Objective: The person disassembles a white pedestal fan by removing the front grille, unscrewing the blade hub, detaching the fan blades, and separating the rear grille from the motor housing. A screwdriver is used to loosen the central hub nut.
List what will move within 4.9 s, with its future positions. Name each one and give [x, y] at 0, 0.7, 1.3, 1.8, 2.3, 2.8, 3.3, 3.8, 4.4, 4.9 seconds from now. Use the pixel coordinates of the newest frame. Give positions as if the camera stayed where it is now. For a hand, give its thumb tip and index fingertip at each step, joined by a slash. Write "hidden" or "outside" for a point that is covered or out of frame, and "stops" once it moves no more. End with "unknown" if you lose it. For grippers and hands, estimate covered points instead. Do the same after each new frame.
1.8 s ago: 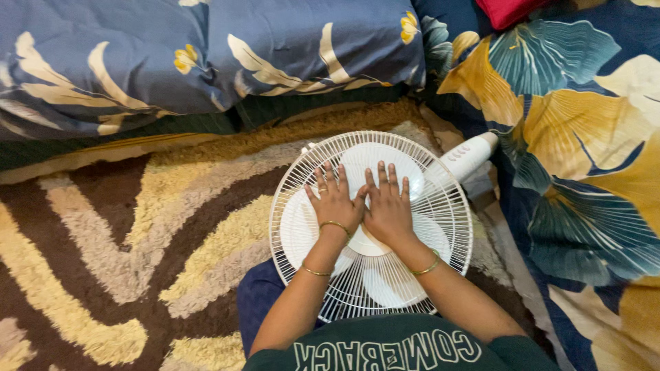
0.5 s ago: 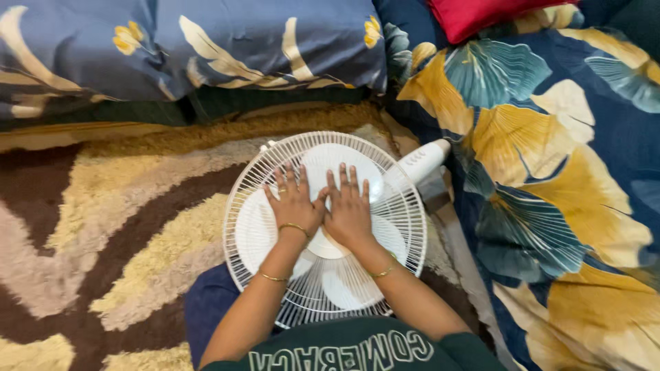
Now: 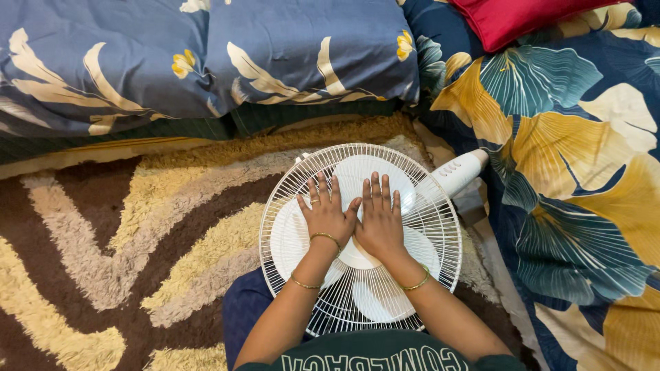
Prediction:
white wire front grille: [360, 240] [360, 240] [360, 240] [360, 240] [368, 239] [366, 248] [365, 245] [365, 253] stops
left hand: [358, 199]/[331, 177] [358, 200]/[331, 178] [359, 202]/[332, 179] [364, 208]/[333, 183] [344, 153]/[317, 146] [332, 140]/[317, 154] [331, 139]/[318, 156] [323, 138]/[312, 160] [317, 137]/[310, 161] [319, 141]/[309, 154]
right hand: [353, 215]/[370, 180] [352, 215]/[374, 181] [353, 217]/[373, 184] [378, 133]/[387, 146] [360, 136]/[377, 147] [361, 141]/[381, 144] [363, 136]/[387, 142] [369, 137]/[392, 145] [373, 136]/[385, 146] [352, 139]/[373, 150]

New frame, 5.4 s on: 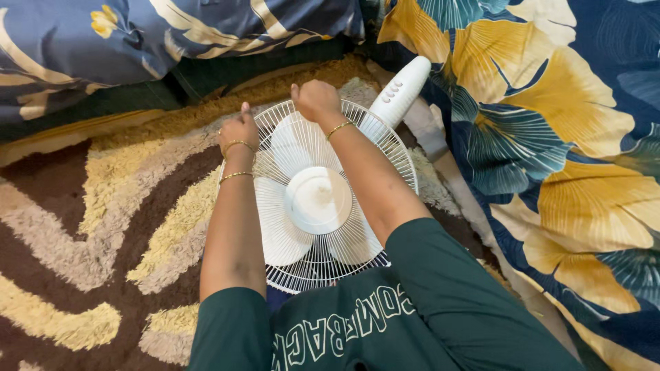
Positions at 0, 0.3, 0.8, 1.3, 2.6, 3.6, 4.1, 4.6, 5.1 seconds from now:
white fan body with blades and rear grille: [318, 196] [317, 196] [319, 195] [317, 195] [319, 190] [323, 172] [325, 177] [319, 182] [319, 185]
white wire front grille: [318, 200] [317, 200] [319, 200] [318, 201] [319, 195] [324, 167] [325, 175] [319, 182] [318, 185]
thin white retaining ring: [318, 198] [317, 197] [320, 194] [317, 195] [319, 189] [323, 179] [325, 180] [319, 182] [320, 185]
left hand: [246, 104]/[246, 121] [238, 101]/[245, 124] [243, 104]/[244, 128] [244, 110]/[246, 130] [241, 109]/[247, 130] [235, 124]/[233, 139] [230, 129]/[222, 146] [218, 147]/[223, 170] [219, 147]/[226, 171]
right hand: [293, 86]/[308, 102] [294, 87]/[304, 101] [297, 88]/[307, 100] [334, 73]/[342, 81] [349, 108]/[370, 106] [341, 75]/[349, 83] [355, 80]/[366, 84] [358, 83]/[371, 97] [363, 91]/[373, 99]

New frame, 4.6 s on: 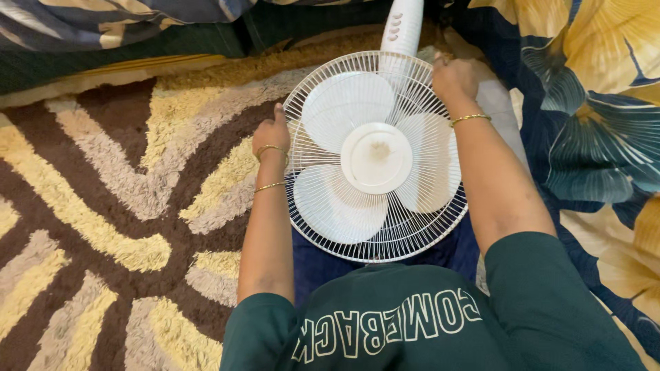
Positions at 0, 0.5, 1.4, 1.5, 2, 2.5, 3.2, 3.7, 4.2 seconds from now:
white fan body with blades and rear grille: [376, 158] [375, 159] [369, 160] [369, 160] [378, 142] [377, 125] [352, 154] [352, 160] [354, 154]
white wire front grille: [376, 158] [375, 161] [367, 161] [366, 162] [366, 155] [363, 154] [361, 169] [365, 170] [366, 169]
thin white retaining ring: [376, 158] [378, 161] [371, 162] [371, 162] [369, 157] [364, 154] [364, 167] stops
left hand: [278, 105]/[279, 130] [280, 104]/[281, 131] [265, 113]/[262, 129] [264, 113]/[262, 129] [314, 44]/[298, 56] [349, 30]/[324, 45] [323, 42]/[315, 58] stops
right hand: [438, 54]/[449, 72] [442, 64]/[451, 74] [457, 65]/[461, 81] [457, 65]/[460, 81] [456, 71]/[459, 83] [451, 70]/[458, 86] [348, 43]/[364, 64] [348, 35]/[369, 51] [343, 41]/[367, 55]

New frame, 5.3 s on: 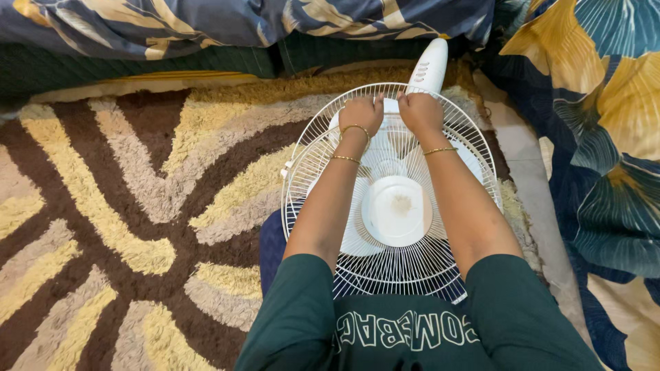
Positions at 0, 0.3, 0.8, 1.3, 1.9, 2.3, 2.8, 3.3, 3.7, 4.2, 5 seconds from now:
white wire front grille: [396, 211] [396, 211] [394, 204] [387, 219] [396, 164] [383, 169] [376, 171] [379, 172] [393, 173] [400, 179] [407, 203]
thin white retaining ring: [393, 209] [394, 210] [395, 223] [375, 239] [265, 199] [106, 222] [194, 165] [221, 172] stops
left hand: [381, 95]/[371, 108] [382, 96]/[373, 105] [386, 143]/[372, 119] [325, 193]/[314, 195] [127, 256]/[143, 259] [126, 299]/[144, 292] [180, 225]/[190, 222] [231, 194]/[240, 188] [287, 188]/[295, 183] [286, 195]/[301, 199] [292, 215]/[306, 218]
right hand: [400, 93]/[407, 109] [398, 96]/[403, 106] [394, 134]/[408, 112] [413, 160]/[422, 142] [402, 155]/[419, 130] [390, 162]/[408, 137] [387, 166]/[404, 139] [389, 169]/[406, 141] [392, 168]/[411, 141] [429, 164]/[459, 145] [457, 152]/[480, 135]

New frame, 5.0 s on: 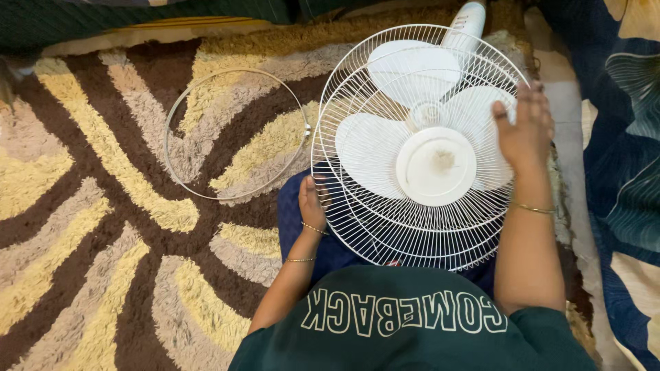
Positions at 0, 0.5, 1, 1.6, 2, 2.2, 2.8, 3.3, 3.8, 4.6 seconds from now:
white fan body with blades and rear grille: [427, 116] [427, 116] [427, 116] [427, 116] [413, 110] [408, 108] [399, 101] [394, 113] [402, 118] [398, 133]
white wire front grille: [436, 166] [440, 157] [431, 144] [258, 153] [169, 136] [98, 141] [209, 109] [206, 122] [218, 129] [218, 129]
left hand: [309, 179]/[323, 182] [308, 171]/[323, 173] [279, 166]/[296, 167] [99, 245]/[121, 236] outside [41, 219]/[41, 205] [253, 156]/[246, 154] [249, 150]/[247, 153] [305, 136]/[293, 125] [303, 167]/[287, 151]
right hand: [497, 105]/[526, 83] [550, 150]/[543, 158] [557, 142]/[531, 136] [361, 122]/[371, 86] [290, 143]/[304, 101] [291, 154]/[301, 114] [283, 175]/[284, 135] [277, 181]/[281, 142] [320, 160]/[331, 130] [401, 117]/[413, 92]

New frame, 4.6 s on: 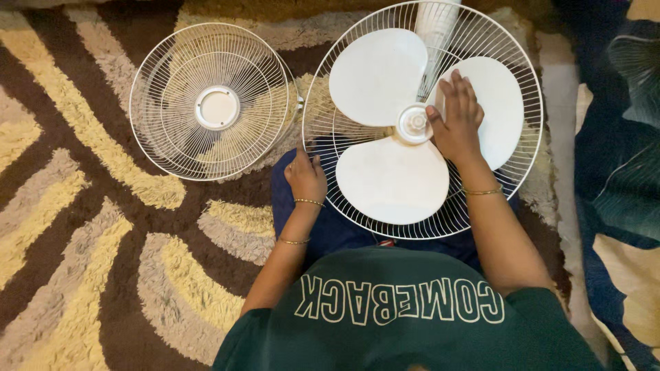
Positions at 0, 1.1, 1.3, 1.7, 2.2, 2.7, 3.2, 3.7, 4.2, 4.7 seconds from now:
white fan body with blades and rear grille: [416, 124] [418, 121] [419, 123] [421, 125] [422, 125] [418, 126] [418, 136] [413, 147] stops
left hand: [317, 158]/[301, 141] [365, 126]/[355, 105] [392, 120]/[378, 105] [426, 150]/[397, 113] [430, 155]/[398, 118] [429, 155]/[398, 120] [427, 174]/[396, 140] [427, 214]/[400, 171] [438, 235]/[417, 186] [418, 184]/[397, 115]
right hand: [429, 110]/[443, 83] [433, 128]/[451, 105] [432, 134]/[450, 111] [444, 142]/[450, 116] [529, 115]/[528, 96] [538, 77]/[544, 74] [537, 110]/[556, 105] [553, 136]/[553, 144] [547, 139]/[556, 146] [543, 141]/[555, 148]

